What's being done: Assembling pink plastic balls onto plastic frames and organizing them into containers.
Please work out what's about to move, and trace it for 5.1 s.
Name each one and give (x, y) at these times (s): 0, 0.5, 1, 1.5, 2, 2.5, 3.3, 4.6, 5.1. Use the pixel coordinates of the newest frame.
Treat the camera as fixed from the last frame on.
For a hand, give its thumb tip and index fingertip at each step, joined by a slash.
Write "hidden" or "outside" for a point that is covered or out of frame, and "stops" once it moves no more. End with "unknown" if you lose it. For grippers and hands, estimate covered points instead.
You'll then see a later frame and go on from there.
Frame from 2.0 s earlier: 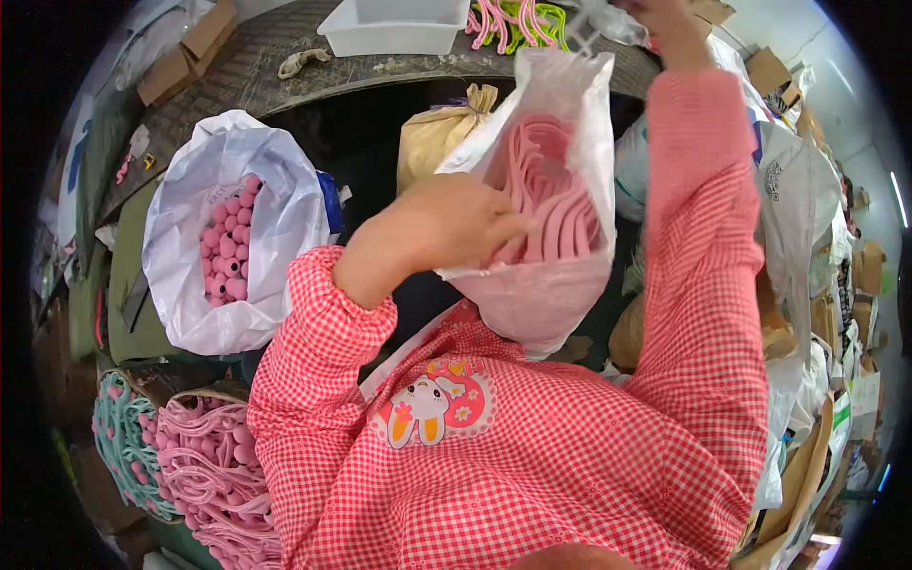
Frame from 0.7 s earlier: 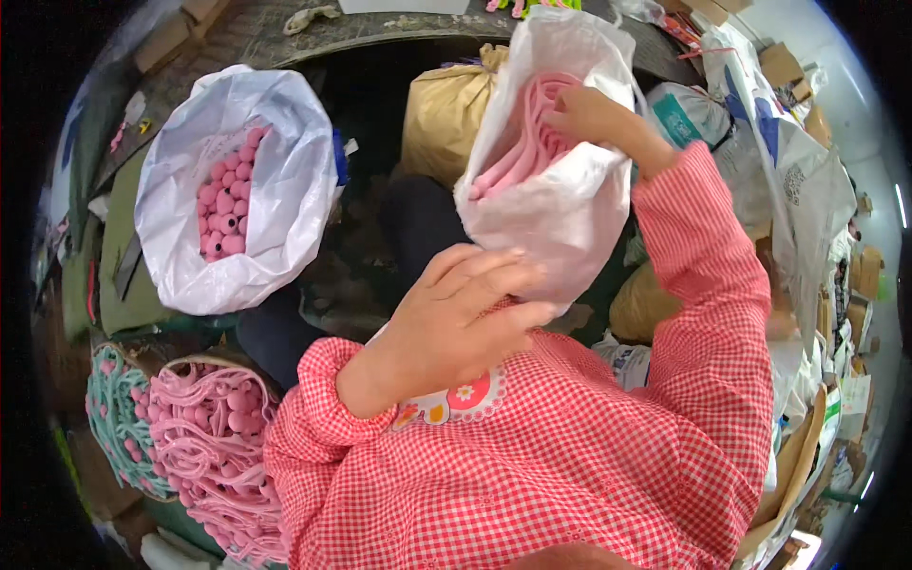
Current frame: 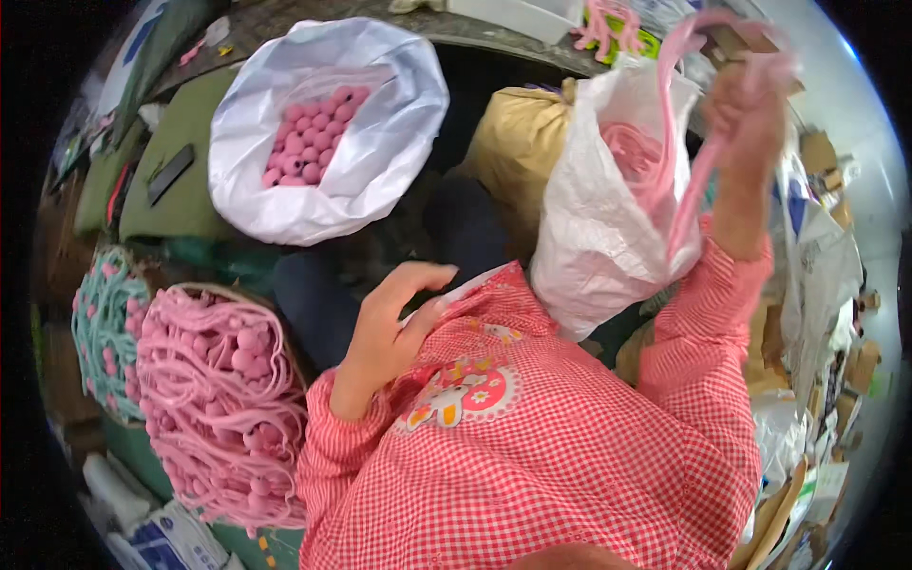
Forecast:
pink plastic frame: (705, 114) (238, 214) (266, 289) (285, 291) (307, 272) (299, 248) (367, 246) (415, 171) (366, 184)
pink plastic ball: hidden hidden hidden hidden (329, 155) (312, 237) (368, 269) (389, 154) (330, 175)
left hand: (435, 304)/(444, 279) (214, 286)/(231, 249) (202, 318)/(217, 304) (228, 316)/(240, 306) (258, 293)/(280, 287) (261, 280)/(284, 273) (335, 270)/(348, 270) (313, 176)/(303, 166) (284, 193)/(294, 164)
right hand: (756, 64)/(736, 82) (227, 187)/(240, 193) (281, 169)/(289, 176) (294, 171)/(291, 161) (310, 164)/(308, 156) (324, 248)/(296, 222) (375, 281)/(372, 257) (454, 130)/(440, 140) (378, 149)/(380, 153)

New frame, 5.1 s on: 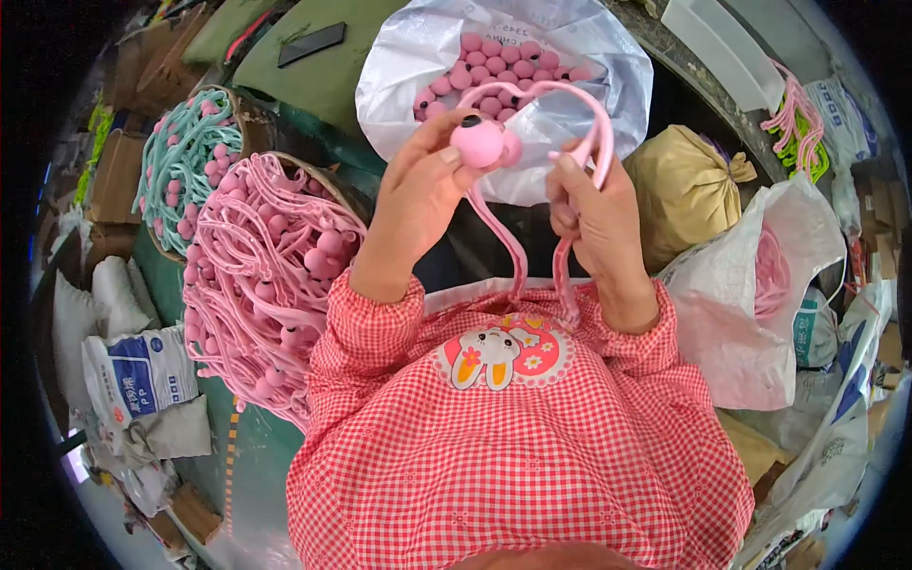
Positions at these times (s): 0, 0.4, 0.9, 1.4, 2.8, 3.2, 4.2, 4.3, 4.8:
pink plastic frame: (539, 178) (511, 195) (521, 196) (512, 195) (508, 211) (505, 211) (464, 208) (439, 211) (354, 230)
pink plastic ball: (506, 148) (496, 156) (483, 167) (474, 178) (445, 202) hidden hidden hidden (335, 201)
pink plastic ball: (477, 141) (463, 176) (480, 201) (487, 210) (502, 223) (501, 217) (470, 209) (465, 208) (365, 191)
left hand: (450, 143)/(472, 115) (432, 180)/(454, 154) (477, 215)/(468, 175) (477, 224)/(469, 179) (511, 234)/(507, 202) (507, 238)/(508, 202) (490, 204)/(478, 194) (464, 215)/(451, 202) (364, 289)/(336, 262)
right hand: (570, 154)/(567, 154) (530, 179)/(534, 172) (508, 209)/(533, 174) (506, 219)/(524, 182) (549, 201)/(546, 210) (533, 205)/(537, 210) (532, 169)/(517, 210) (500, 173)/(491, 208) (409, 133)/(403, 188)

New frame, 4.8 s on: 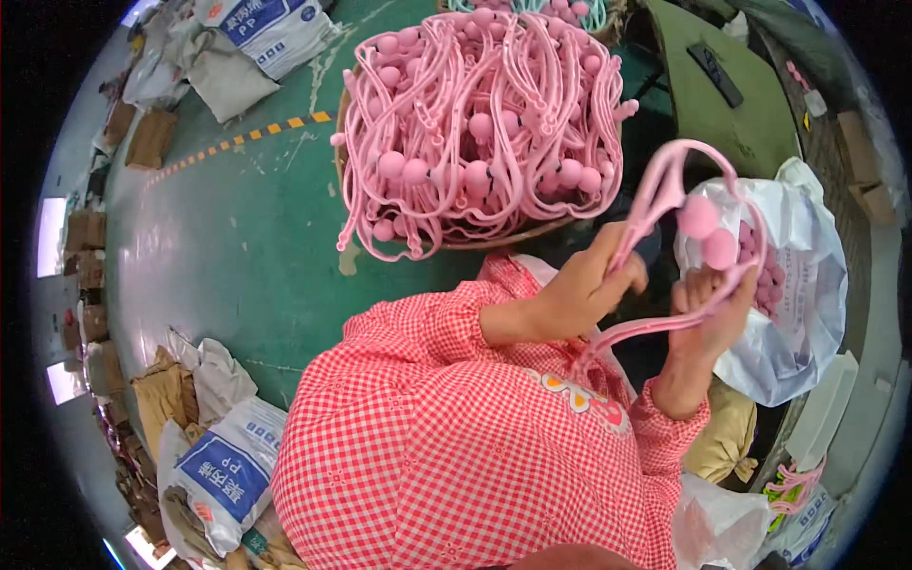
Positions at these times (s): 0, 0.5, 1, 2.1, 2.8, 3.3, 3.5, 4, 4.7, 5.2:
pink plastic frame: (677, 242) (470, 61) (439, 68) (423, 81) hidden hidden hidden hidden hidden hidden
pink plastic frame: hidden hidden hidden hidden hidden hidden hidden (697, 513) (771, 313) (703, 235)
pink plastic ball: (698, 218) outside (432, 10) (411, 25) hidden hidden hidden hidden hidden hidden
pink plastic ball: (720, 249) outside (459, 13) (434, 19) hidden hidden hidden hidden hidden hidden
left hand: (630, 270)/(635, 227) (444, 39)/(444, 39) (426, 40)/(427, 38) (395, 49)/(397, 51) (428, 53)/(422, 25) (604, 131)/(619, 112) (657, 227)/(676, 221) (681, 314)/(694, 316) (733, 212)/(753, 236) (677, 167)/(680, 192)
right hand: (761, 269)/(727, 281) (716, 295)/(695, 298) (716, 351)/(693, 356) (683, 365)/(665, 374) (720, 555)/(710, 557) (716, 507)/(711, 512) (703, 495)/(699, 495) (718, 511)/(711, 508) (814, 366)/(774, 353) (739, 228)/(746, 231)

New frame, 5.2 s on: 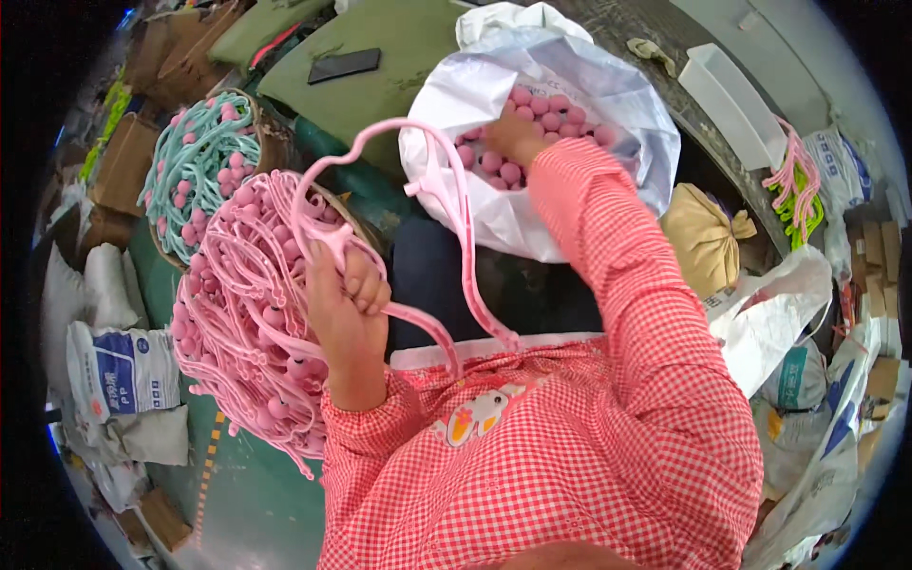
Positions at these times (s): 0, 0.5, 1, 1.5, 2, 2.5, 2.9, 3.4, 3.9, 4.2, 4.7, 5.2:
pink plastic frame: (399, 235) (416, 232) (471, 256) (494, 285) (504, 286) (448, 273) (457, 284) (482, 280) (573, 229) (629, 243) (644, 235) (668, 247)
pink plastic ball: hidden (534, 138) (513, 253) (490, 271) (475, 284) (408, 241) (427, 258) (464, 270) (560, 206) (621, 227) (633, 217) (672, 213)
left hand: (316, 243)/(340, 250) (351, 236)/(370, 239) (398, 249)/(426, 255) (422, 271)/(449, 287) (440, 276)/(460, 295) (356, 248)/(392, 267) (391, 265)/(408, 284) (426, 275)/(431, 292) (499, 188)/(521, 182) (578, 128)/(576, 127) (615, 126)/(613, 121) (593, 127)/(597, 128)
right hand: (488, 122)/(498, 113) (527, 146)/(532, 120) (496, 272)/(508, 232) (481, 284)/(484, 247) (475, 286)/(476, 260) (513, 231)/(524, 206) (528, 238)/(545, 215) (500, 277)/(502, 269) (646, 229)/(615, 230) (695, 259)/(676, 242) (701, 256)/(678, 241) (728, 266)/(712, 245)

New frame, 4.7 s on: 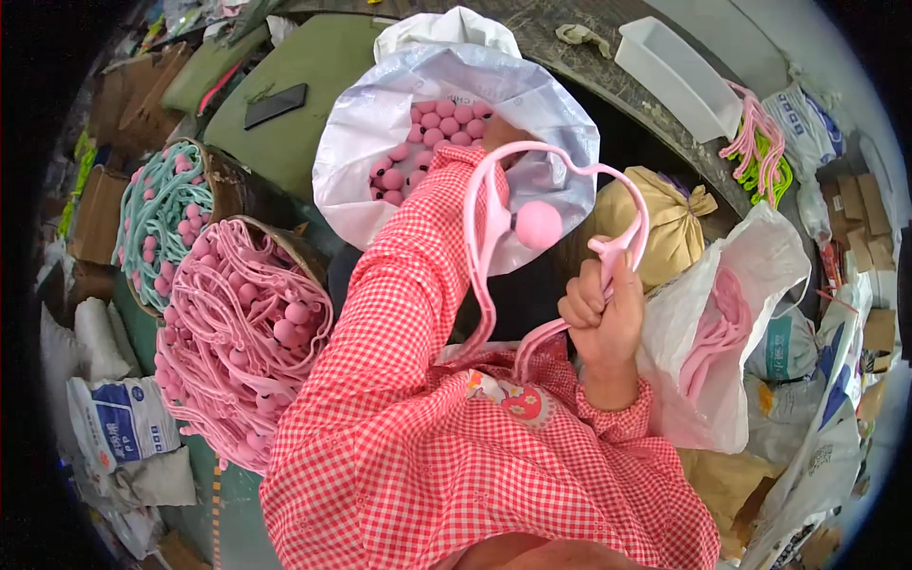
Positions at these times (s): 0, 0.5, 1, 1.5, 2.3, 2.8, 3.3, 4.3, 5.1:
pink plastic frame: (553, 242) (582, 242) (479, 248) (447, 267) (431, 293) (439, 294) (448, 277) (439, 309) (442, 271)
pink plastic ball: (537, 225) (580, 211) (439, 227) (399, 254) (385, 312) hidden hidden hidden hidden
pink plastic ball: hidden (501, 135) (375, 245) (399, 281) (283, 307) (384, 323) (419, 289) (439, 311) (451, 271)
left hand: (531, 122)/(530, 117) (495, 133)/(503, 132) (355, 261)/(365, 224) (421, 309)/(385, 264) (307, 317)/(276, 298) (428, 363)/(383, 309) (445, 312)/(422, 276) (451, 339)/(449, 306) (441, 297)/(426, 270)
right hand: (623, 253)/(593, 242) (657, 259)/(632, 240) (500, 263)/(508, 227) (426, 312)/(449, 253) (439, 311)/(440, 293) (455, 298)/(450, 306) (487, 279)/(481, 282) (466, 301)/(465, 309) (465, 257)/(455, 273)

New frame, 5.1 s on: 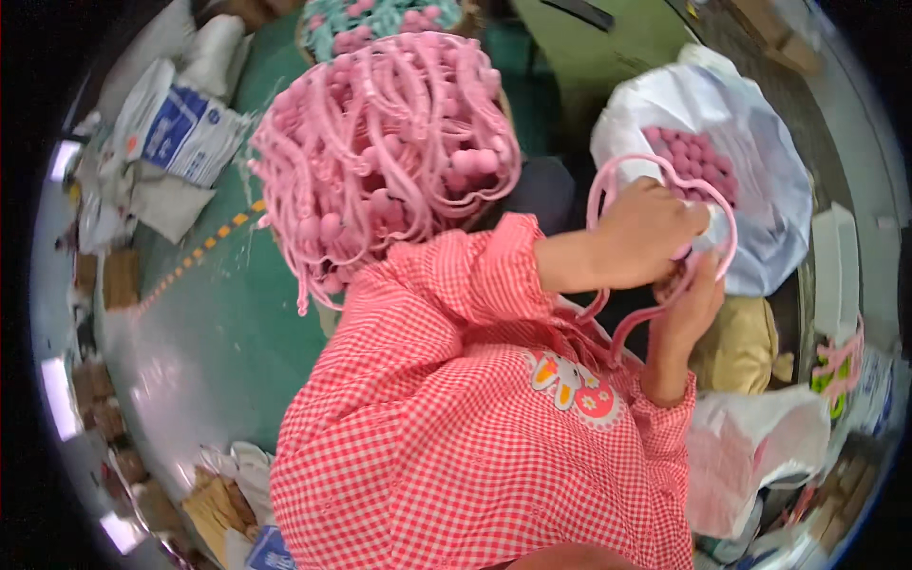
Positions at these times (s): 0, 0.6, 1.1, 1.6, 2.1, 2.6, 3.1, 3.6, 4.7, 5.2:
pink plastic frame: (658, 242) (557, 136) (399, 120) (423, 119) (408, 72) (387, 108) (369, 121) (367, 116) (386, 104) (375, 103)
pink plastic ball: hidden (547, 85) (373, 65) (409, 70) (381, 14) (363, 58) (340, 70) (340, 68) (350, 64) (345, 71)
pink plastic ball: (681, 249) (593, 113) (400, 59) (435, 68) (416, 6) (383, 47) (356, 56) (359, 54) (369, 48) (365, 56)
left hand: (676, 259)/(691, 234) (473, 164)/(458, 123) (383, 110)/(375, 91) (412, 114)/(393, 82) (366, 62)/(355, 46) (359, 78)/(346, 65) (346, 85)/(331, 75) (204, 215)/(197, 207) (309, 286)/(318, 270) (304, 284)/(309, 269)
right hand: (713, 252)/(692, 253) (662, 177)/(632, 186) (644, 222)/(625, 242) (610, 227)/(593, 249) (603, 231)/(589, 254) (602, 239)/(589, 261) (572, 237)/(562, 261) (565, 184)/(546, 192) (531, 137)/(525, 146) (514, 133)/(494, 145)

